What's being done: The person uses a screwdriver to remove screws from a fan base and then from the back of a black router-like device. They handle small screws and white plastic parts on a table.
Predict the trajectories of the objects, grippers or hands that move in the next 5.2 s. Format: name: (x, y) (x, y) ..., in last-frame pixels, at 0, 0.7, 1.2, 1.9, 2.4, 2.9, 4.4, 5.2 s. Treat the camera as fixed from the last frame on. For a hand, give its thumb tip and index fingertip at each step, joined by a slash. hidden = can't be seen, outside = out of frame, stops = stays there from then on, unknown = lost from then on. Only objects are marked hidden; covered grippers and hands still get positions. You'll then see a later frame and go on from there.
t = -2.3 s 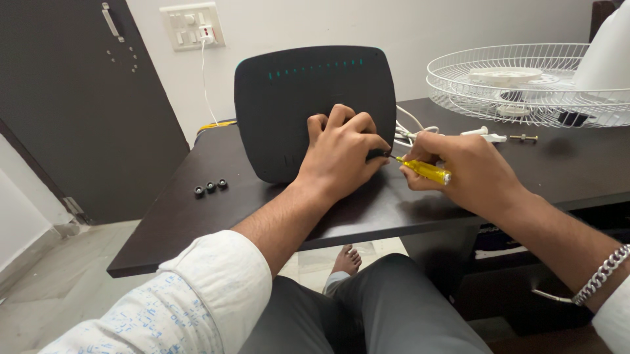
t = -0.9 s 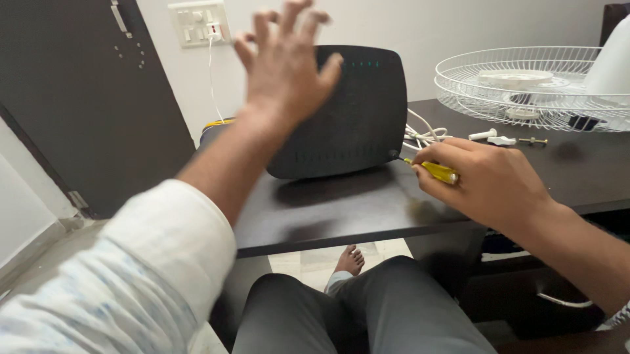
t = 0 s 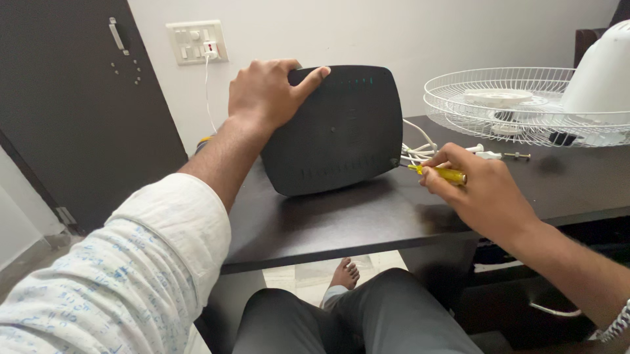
yellow-handled screwdriver: (434, 172) (429, 171) (425, 170) (428, 171) (419, 171) (415, 166) (411, 158) (419, 159)
right hand: (426, 173)/(429, 167) (431, 165)/(422, 184) (421, 180)/(418, 166) (427, 164)/(420, 183) (425, 179)/(410, 164) (422, 168)/(425, 184) (421, 161)/(426, 172) (430, 164)/(423, 160)

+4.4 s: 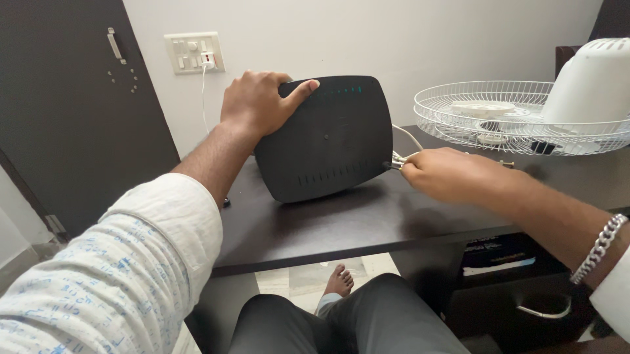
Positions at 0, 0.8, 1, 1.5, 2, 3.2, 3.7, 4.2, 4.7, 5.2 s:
yellow-handled screwdriver: (403, 167) (410, 168) (403, 167) hidden hidden (413, 166) (417, 156) stops
right hand: (413, 170)/(417, 181) (421, 173)/(414, 169) (413, 175)/(424, 184) (409, 171)/(390, 166) (411, 176)/(383, 169) (410, 171)/(412, 152) (405, 163)/(417, 150) (407, 174)/(405, 146) (424, 155)/(427, 144) (430, 161)/(420, 142)

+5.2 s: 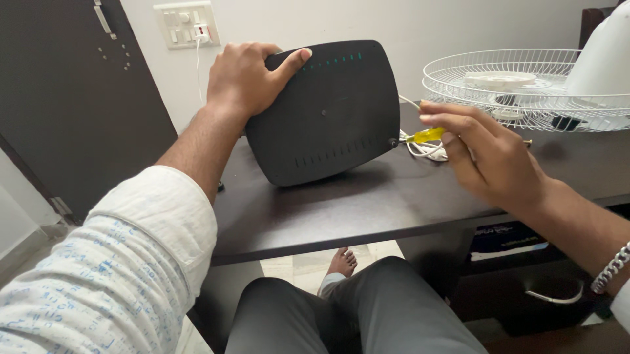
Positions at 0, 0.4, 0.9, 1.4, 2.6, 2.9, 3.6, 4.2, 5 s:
yellow-handled screwdriver: (425, 136) (430, 134) (426, 139) (419, 156) (426, 124) (415, 140) (456, 106) (445, 146) (450, 164)
left hand: (310, 56)/(280, 63) (306, 55)/(278, 70) (306, 55)/(279, 66) (308, 55)/(279, 61) (307, 54)/(281, 61) (308, 55)/(280, 66) (314, 67)/(297, 42) (390, 173)/(396, 146) (398, 168)/(393, 153)
right hand: (441, 137)/(430, 116) (440, 139)/(437, 107) (438, 145)/(432, 119) (415, 168)/(415, 151) (401, 155)/(411, 128) (398, 152)/(408, 137) (436, 104)/(428, 108) (420, 150)/(428, 139) (436, 171)/(440, 157)

